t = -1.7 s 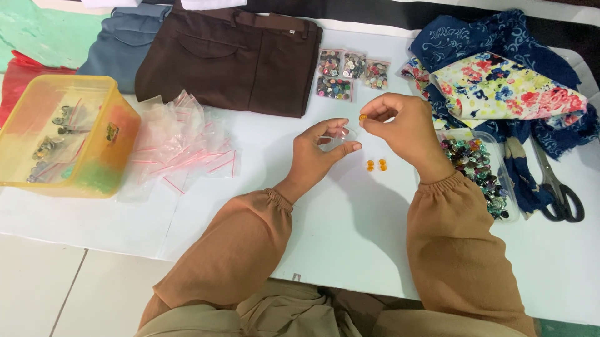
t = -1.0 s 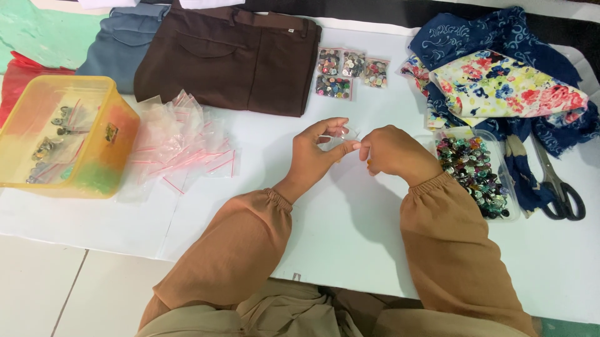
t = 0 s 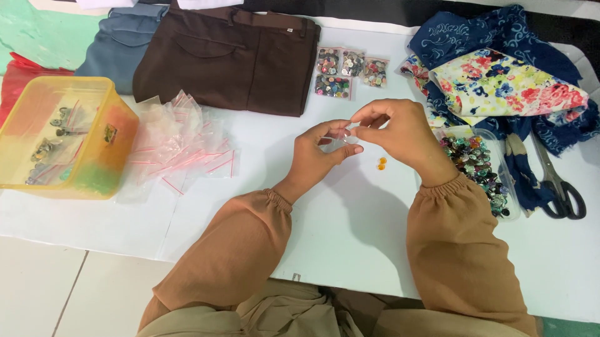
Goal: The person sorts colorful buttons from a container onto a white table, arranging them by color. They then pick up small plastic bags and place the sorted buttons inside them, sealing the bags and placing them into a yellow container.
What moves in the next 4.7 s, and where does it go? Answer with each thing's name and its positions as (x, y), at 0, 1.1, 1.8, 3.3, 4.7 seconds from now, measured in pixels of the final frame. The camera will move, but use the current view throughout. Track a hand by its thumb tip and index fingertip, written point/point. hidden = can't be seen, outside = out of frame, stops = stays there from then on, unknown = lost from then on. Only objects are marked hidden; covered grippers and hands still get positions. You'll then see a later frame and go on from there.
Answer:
small clear zip bag: (337, 139) (337, 139) (337, 143) (59, 140) hidden
pair of orange buttons: (382, 164) (362, 114) hidden hidden hidden
left hand: (360, 147)/(347, 124) (359, 145)/(348, 123) (338, 122)/(347, 117) outside (326, 166)/(328, 153)
right hand: (357, 130)/(354, 121) (363, 121)/(362, 109) (353, 135)/(350, 128) (46, 127)/(39, 126) (359, 146)/(354, 140)

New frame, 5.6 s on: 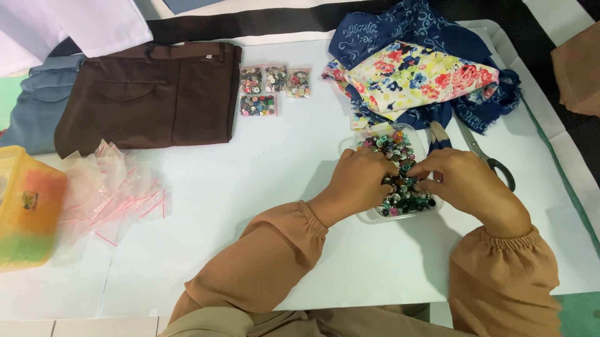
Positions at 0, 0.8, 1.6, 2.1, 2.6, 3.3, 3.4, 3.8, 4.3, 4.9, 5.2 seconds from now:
black button: hidden hidden (393, 162) (297, 193) (284, 178) (292, 176) stops
black button: hidden hidden hidden hidden hidden hidden hidden hidden (389, 166) (293, 189) (289, 188)
left hand: (388, 188)/(396, 175) (370, 181)/(385, 180) (374, 166)/(382, 154) (292, 172)/(296, 161) (277, 175)/(282, 166) (366, 188)/(371, 182) (371, 184)/(375, 182) (374, 183)/(377, 182) (372, 178)/(371, 171) (276, 188)/(277, 182) (278, 191)/(279, 184)
right hand: (418, 186)/(408, 175) (404, 190)/(396, 187) (395, 165)/(400, 161) (299, 195)/(294, 193) (289, 180)/(286, 176) (390, 193)/(383, 183) (389, 192)/(384, 181) (396, 183)/(394, 173) (389, 169)/(391, 160) (296, 192)/(291, 187) (290, 191)/(289, 187)

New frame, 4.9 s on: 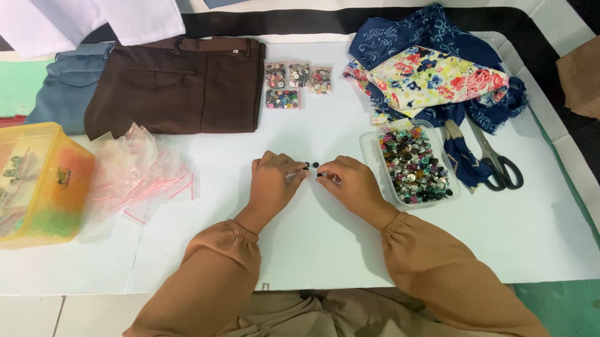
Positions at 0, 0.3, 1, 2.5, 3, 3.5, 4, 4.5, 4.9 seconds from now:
black button: hidden hidden hidden (427, 179) (378, 171) (317, 178) stops
left hand: (303, 174)/(303, 168) (304, 177)/(305, 170) (381, 192)/(385, 187) (424, 188)/(429, 173) (377, 175)/(378, 171) (300, 185)/(299, 181) (318, 177)/(315, 170) (388, 158)/(395, 157) (387, 157)/(387, 156)
right hand: (323, 177)/(320, 172) (316, 176)/(315, 173) (445, 189)/(439, 184) (436, 185)/(432, 177) (387, 182)/(382, 173) (322, 181)/(318, 180) (338, 166)/(336, 164) (423, 147)/(411, 145) (408, 157)/(407, 149)

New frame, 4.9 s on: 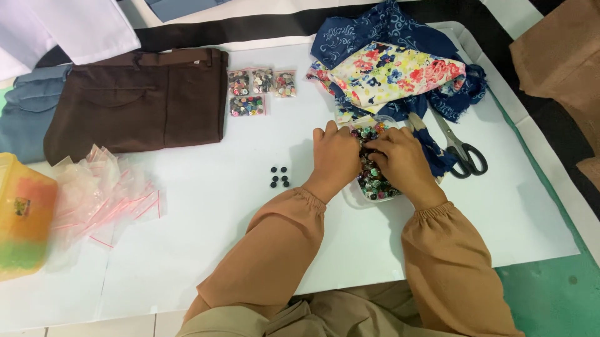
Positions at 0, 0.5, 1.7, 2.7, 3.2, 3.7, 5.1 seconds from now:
black button: hidden (371, 146) (285, 188) hidden hidden (286, 189) (286, 189)
black button: hidden hidden hidden hidden (361, 138) (303, 172) (293, 194)
left hand: (351, 155)/(350, 155) (356, 150)/(353, 145) (272, 192)/(267, 182) (346, 147)/(347, 144) (349, 142)/(347, 138) (272, 184)/(269, 177) (166, 207)/(160, 199)
right hand: (370, 153)/(368, 146) (373, 149)/(370, 142) (285, 190)/(284, 186) (367, 140)/(366, 140) (368, 139)/(367, 135) (303, 175)/(302, 171) (227, 217)/(216, 222)

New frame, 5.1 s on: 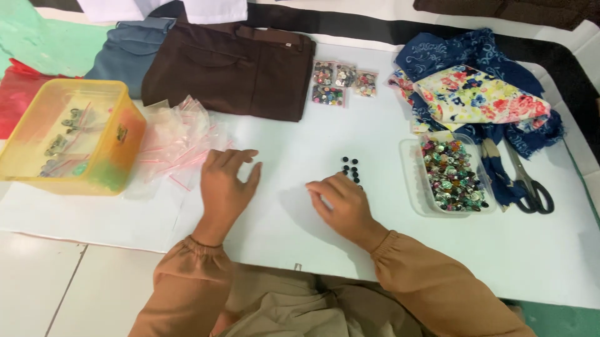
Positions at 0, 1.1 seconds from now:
left hand: (257, 165)/(256, 155) (167, 170)/(171, 164)
right hand: (314, 188)/(305, 189) (184, 177)/(179, 161)

